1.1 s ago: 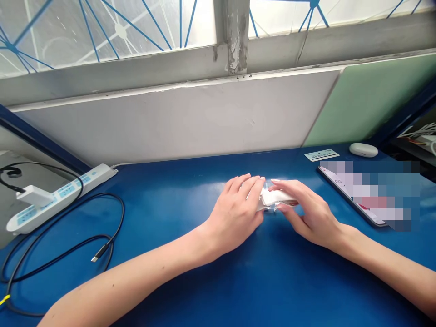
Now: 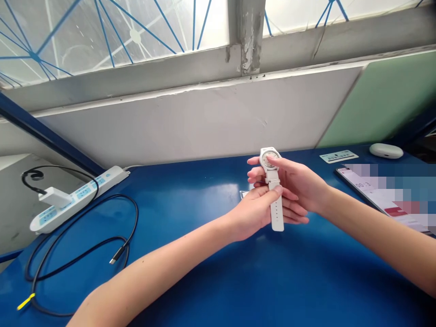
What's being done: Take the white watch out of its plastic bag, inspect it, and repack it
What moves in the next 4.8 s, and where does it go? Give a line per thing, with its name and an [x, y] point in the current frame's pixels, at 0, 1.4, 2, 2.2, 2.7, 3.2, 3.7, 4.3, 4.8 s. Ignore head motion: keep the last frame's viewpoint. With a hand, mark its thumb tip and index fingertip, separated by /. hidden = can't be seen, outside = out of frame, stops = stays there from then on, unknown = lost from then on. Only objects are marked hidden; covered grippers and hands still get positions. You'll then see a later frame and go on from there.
white wristwatch: [272, 177] [270, 178] [277, 179] [277, 179] [279, 187] [285, 164] [270, 167] [266, 176] [265, 178]
left hand: [290, 181]/[295, 201] [280, 191]/[296, 206] [296, 192]/[293, 196] [294, 192]/[300, 200] [303, 211]/[313, 217] [332, 251]/[307, 200] [278, 187]/[281, 183] [290, 191]/[295, 215] [278, 176]/[288, 192]
right hand: [265, 156]/[252, 162] [264, 156]/[248, 163] [272, 146]/[262, 154] [273, 142]/[265, 152] [260, 166]/[246, 165] [288, 141]/[267, 139] [270, 151]/[262, 154] [260, 161]/[253, 168] [264, 164]/[254, 166]

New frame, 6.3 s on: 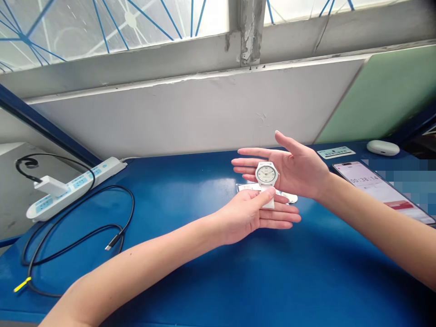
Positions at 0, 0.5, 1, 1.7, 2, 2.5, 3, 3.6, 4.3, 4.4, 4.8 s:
white wristwatch: [266, 180] [268, 180] [275, 189] [276, 189] [279, 190] [289, 183] [292, 179] [280, 186] [273, 187] stops
clear plastic bag with white label: [255, 192] [255, 192] [255, 192] [271, 197] [266, 196] [263, 194] stops
left hand: [276, 186]/[291, 204] [276, 185]/[293, 204] [261, 189]/[265, 181] [269, 200]/[265, 177] [268, 209]/[263, 186] [264, 207]/[264, 184] [264, 203]/[261, 182] [264, 202]/[263, 183] stops
right hand: [273, 131]/[240, 153] [275, 128]/[244, 149] [286, 197]/[271, 182] [292, 199]/[279, 188] [298, 199]/[286, 191] [302, 186]/[293, 180] [307, 183]/[297, 181] [300, 192]/[282, 189] [293, 199]/[278, 191] [289, 205]/[275, 194] [291, 199]/[281, 190]

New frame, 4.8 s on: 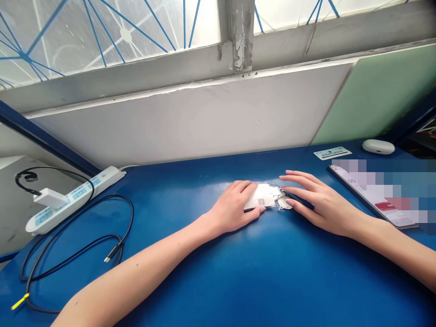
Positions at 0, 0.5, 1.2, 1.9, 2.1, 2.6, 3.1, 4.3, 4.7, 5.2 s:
clear plastic bag with white label: [260, 196] [259, 197] [264, 200] [266, 198] [266, 199] [266, 199] [266, 201] [266, 201] [267, 201] [266, 189]
left hand: [263, 209]/[262, 190] [263, 208]/[261, 190] [265, 211]/[265, 189] [266, 211]/[261, 189] [265, 210]/[261, 188] [266, 212]/[262, 188] [267, 212]/[264, 190] [268, 214]/[264, 190] [271, 215]/[269, 195] [257, 199]/[272, 191]
right hand: [290, 202]/[280, 194] [284, 217]/[271, 200] [281, 222]/[271, 201] [283, 210]/[278, 190] [284, 211]/[275, 193] [284, 210]/[272, 195] [285, 210]/[271, 202] [275, 218]/[267, 196] [287, 198]/[272, 195] [274, 188]/[271, 183]

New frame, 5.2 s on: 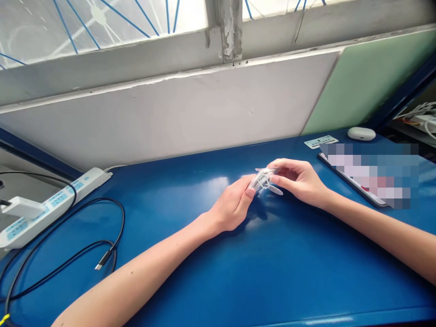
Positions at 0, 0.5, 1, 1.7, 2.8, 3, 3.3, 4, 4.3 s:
white wristwatch: [263, 178] [276, 186] [276, 187] [271, 190] [268, 197] [268, 195] [263, 193] stops
clear plastic bag with white label: [261, 180] [276, 191] [278, 192] [277, 193] [273, 201] [271, 199] [264, 195] stops
small round white disc: [275, 190] [267, 193] [267, 192] hidden hidden hidden [242, 194] stops
left hand: [253, 190]/[267, 181] [260, 196]/[254, 166] [260, 194]/[264, 181] [252, 190]/[257, 184] [269, 210]/[255, 179] [275, 225]/[253, 177] [262, 218]/[250, 174] [265, 220]/[250, 175] [265, 225]/[249, 174]
right hand: [269, 178]/[265, 174] [274, 169]/[267, 172] [274, 168]/[269, 174] [272, 174]/[269, 171] [275, 181]/[267, 180] [275, 179]/[267, 178] [268, 196]/[258, 174] [278, 215]/[262, 171] [278, 217]/[263, 168]

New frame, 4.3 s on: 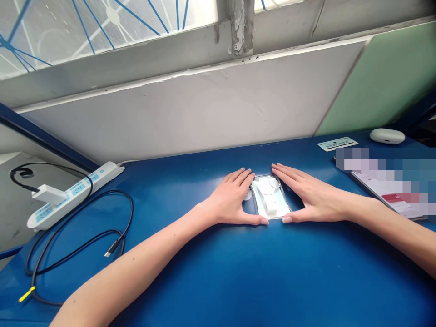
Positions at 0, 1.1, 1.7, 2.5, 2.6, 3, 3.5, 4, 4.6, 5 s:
white wristwatch: [268, 193] [268, 193] [268, 193] [268, 193] [268, 193] [268, 194] [268, 195] [268, 199] [269, 203] [268, 190]
clear plastic bag with white label: [270, 197] [270, 197] [270, 197] [270, 197] [270, 197] [270, 197] [269, 198] [268, 203] [266, 206] [265, 192]

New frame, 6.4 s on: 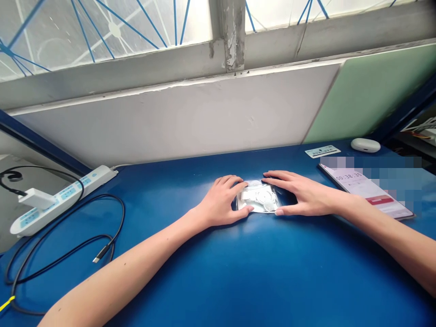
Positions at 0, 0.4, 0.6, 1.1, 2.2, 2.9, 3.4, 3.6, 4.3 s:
left hand: [252, 209]/[249, 186] [253, 211]/[249, 186] [253, 211]/[249, 185] [255, 214]/[249, 186] [255, 214]/[250, 186] [255, 215]/[251, 186] [253, 202]/[247, 186] [250, 196]/[246, 188] [251, 207]/[249, 179]

